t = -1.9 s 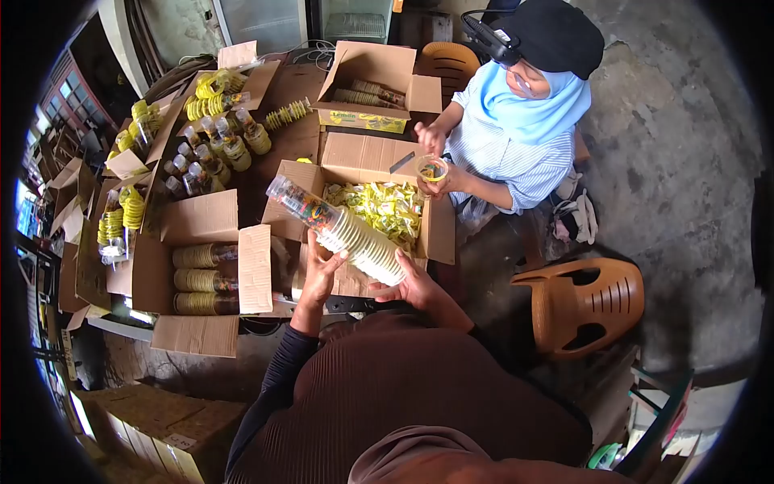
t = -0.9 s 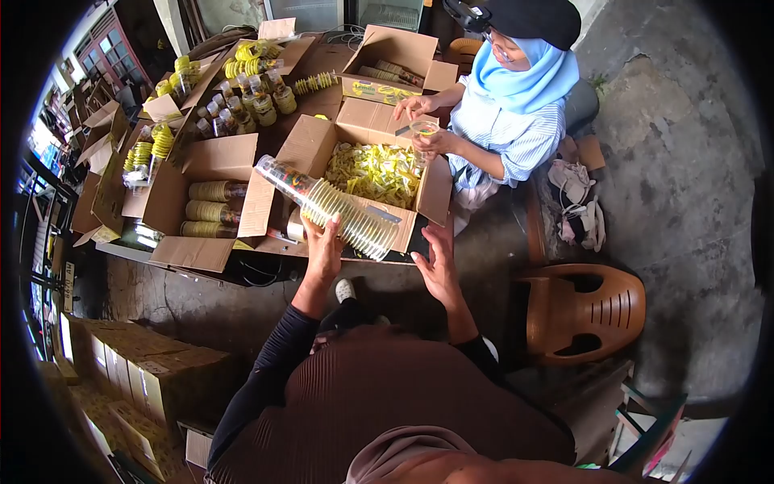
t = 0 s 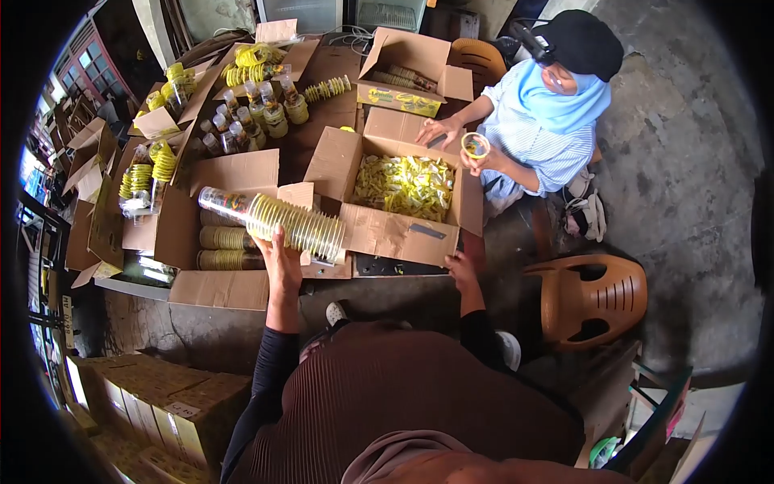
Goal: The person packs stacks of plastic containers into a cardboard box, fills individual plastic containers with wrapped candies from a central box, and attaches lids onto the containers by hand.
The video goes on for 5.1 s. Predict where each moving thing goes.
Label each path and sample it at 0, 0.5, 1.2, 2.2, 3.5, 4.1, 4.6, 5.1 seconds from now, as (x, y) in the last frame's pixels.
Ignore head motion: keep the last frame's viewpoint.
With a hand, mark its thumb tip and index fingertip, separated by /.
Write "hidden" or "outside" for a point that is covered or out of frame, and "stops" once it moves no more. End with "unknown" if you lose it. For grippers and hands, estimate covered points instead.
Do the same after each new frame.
long stack of yellow-rimmed plastic cups: (273, 221) (284, 187) (318, 156) (355, 166) (354, 156) (353, 149) (317, 172) (323, 188)
left hand: (277, 225)/(261, 210) (289, 193)/(271, 176) (332, 162)/(304, 150) (372, 174)/(338, 162) (364, 160)/(338, 151) (369, 157)/(337, 143) (344, 181)/(297, 171) (352, 199)/(305, 189)
right hand: (443, 254)/(444, 249) (449, 256)/(456, 255) (454, 215)/(460, 211) (427, 186)/(419, 192) (421, 172)/(412, 179) (421, 173)/(410, 180) (404, 190)/(397, 194) (409, 190)/(402, 194)

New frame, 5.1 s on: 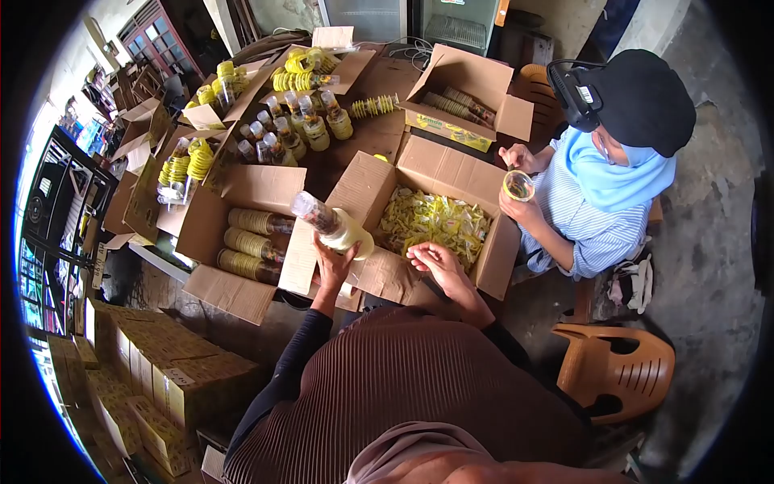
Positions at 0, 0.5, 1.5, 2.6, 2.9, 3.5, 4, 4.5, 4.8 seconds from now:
long stack of yellow-rimmed plastic cups: (333, 225) (329, 222) (329, 225) (336, 207) (340, 207) (343, 210) (347, 211) stops
small gray metal blade: (432, 286) (432, 286) (445, 276) (444, 296) (444, 296) (444, 296) hidden hidden hidden
left hand: (361, 241)/(314, 223) (357, 235)/(311, 220) (354, 237)/(306, 224) (342, 208)/(315, 203) (351, 212)/(322, 203) (359, 220)/(327, 208) (373, 225)/(331, 207) (380, 230)/(326, 213) (383, 234)/(324, 219)
right hand: (417, 247)/(411, 248) (417, 255)/(415, 251) (441, 277)/(454, 268) (427, 242)/(431, 233) (416, 235)/(413, 236) (416, 233)/(418, 240) (413, 234)/(423, 241) (412, 231)/(419, 237) (410, 234)/(417, 235)

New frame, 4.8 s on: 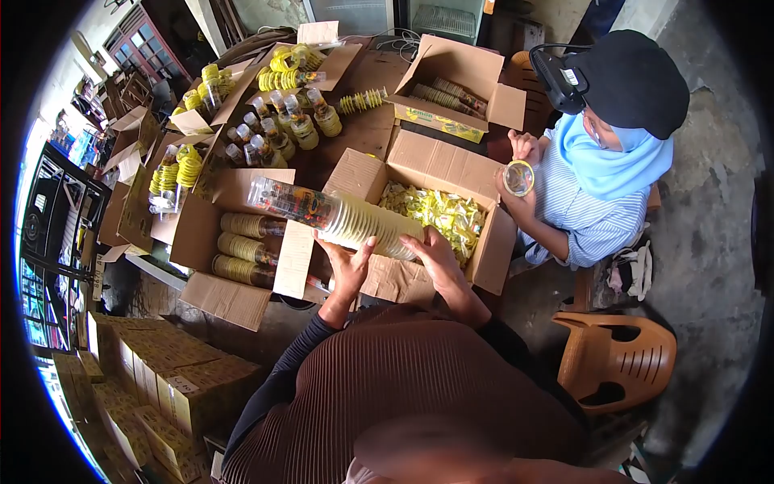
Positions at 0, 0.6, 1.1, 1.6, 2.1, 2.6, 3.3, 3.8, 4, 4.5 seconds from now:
long stack of yellow-rimmed plastic cups: (339, 217) (343, 220) (348, 220) (353, 223) (354, 222) (360, 224) (364, 227) (369, 229) (369, 231) (255, 228)
left hand: (372, 235)/(312, 222) (378, 240)/(320, 224) (382, 242)/(323, 221) (389, 245)/(331, 220) (390, 250)/(332, 223) (394, 251)/(342, 221) (397, 254)/(347, 223) (400, 256)/(351, 223) (398, 258)/(352, 223) (278, 231)/(234, 226)
right hand: (401, 233)/(409, 234) (402, 235)/(423, 219) (399, 237)/(419, 218) (397, 236)/(418, 216) (395, 235)/(414, 217) (394, 234)/(415, 214) (393, 233)/(411, 211) (393, 228)/(406, 209) (393, 229)/(407, 208) (418, 237)/(421, 229)

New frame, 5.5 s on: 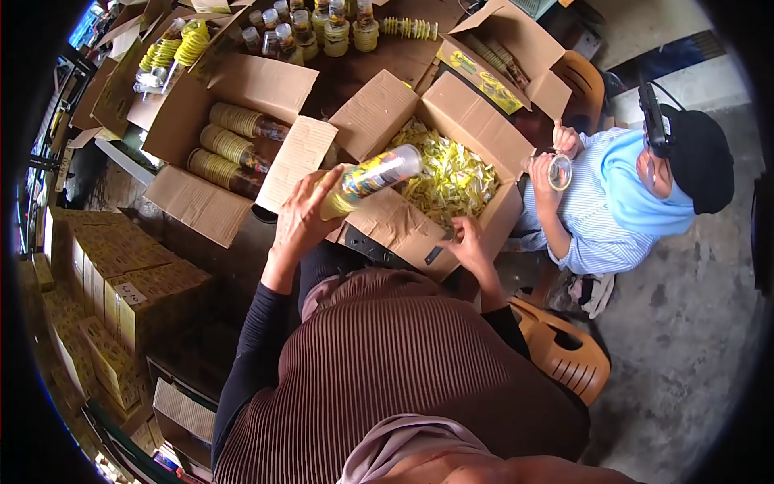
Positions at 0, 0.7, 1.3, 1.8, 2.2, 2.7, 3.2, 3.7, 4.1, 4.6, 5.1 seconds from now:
long stack of yellow-rimmed plastic cups: (358, 181) (336, 197) (339, 214) (341, 243) (274, 187) (239, 129) (236, 127) (233, 120) (235, 122) stops
small gray metal blade: (433, 254) (472, 273) hidden hidden hidden hidden hidden hidden hidden hidden hidden
left hand: (340, 216)/(339, 164) (334, 232)/(315, 180) (330, 249)/(311, 199) (329, 243)/(365, 232) (245, 192)/(239, 141) (228, 141)/(225, 127) (211, 139)/(210, 133) (214, 123)/(209, 101) (217, 122)/(214, 101) (208, 121)/(202, 101) (264, 140)/(259, 106)
right hand: (440, 239)/(454, 216) (480, 267)/(486, 252) (476, 269)/(481, 270) (401, 257)/(381, 233) (319, 218)/(321, 195) (256, 158)/(268, 134) (261, 146)/(259, 122) (261, 141)/(255, 122) (258, 144)/(255, 123) (305, 147)/(308, 129) (404, 219)/(412, 210)

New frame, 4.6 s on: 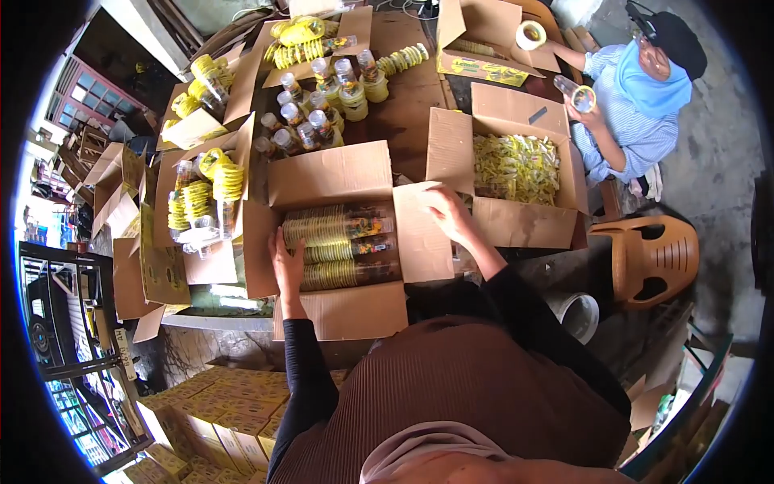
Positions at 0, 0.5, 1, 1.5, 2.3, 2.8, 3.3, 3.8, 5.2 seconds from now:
clear plastic cup with yellow rim: hidden hidden hidden hidden hidden hidden (558, 194) (566, 180) (556, 200)
left hand: (303, 239)/(280, 224) (396, 223)/(376, 196) (504, 216)/(502, 197) (495, 186)/(494, 181) (514, 186)/(507, 164) (543, 190)/(542, 168) (533, 200)/(532, 177) (508, 199)/(506, 166) (566, 216)/(540, 177)
right hand: (427, 209)/(424, 192) (533, 217)/(536, 207) (589, 230)/(593, 222) (584, 245)/(585, 236) (589, 223)/(590, 213) (558, 196)/(570, 158) (556, 204)/(560, 174) (569, 190)/(577, 161) (564, 187)/(566, 180)

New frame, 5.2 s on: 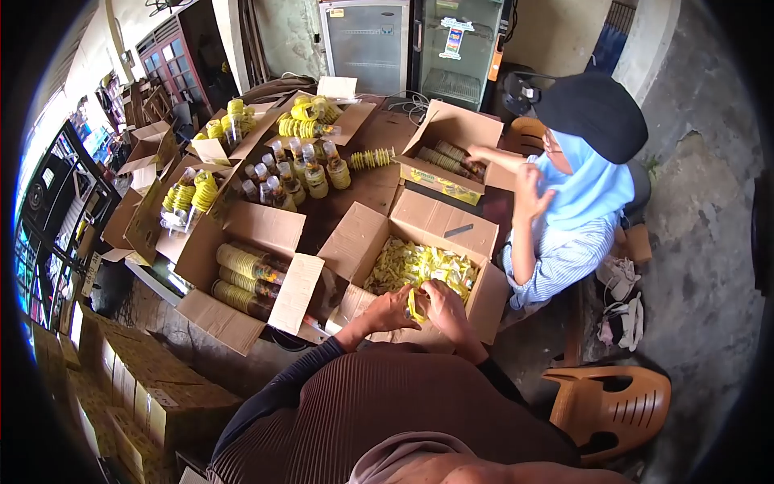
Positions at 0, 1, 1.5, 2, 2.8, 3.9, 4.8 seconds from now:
clear plastic cup with yellow rim: (411, 306) (407, 315) (406, 314) (388, 304) (409, 297) (399, 303) (392, 311)
left hand: (419, 325)/(410, 283) (402, 327)/(407, 306) (406, 325)/(409, 292) (394, 310)/(384, 289) (414, 311)/(408, 276) (400, 314)/(396, 288) (395, 320)/(389, 288)
right hand: (420, 294)/(425, 289) (417, 298)/(424, 304) (425, 290)/(421, 297) (451, 282)/(446, 292) (416, 292)/(424, 285) (412, 279)/(414, 273) (452, 279)/(452, 276)

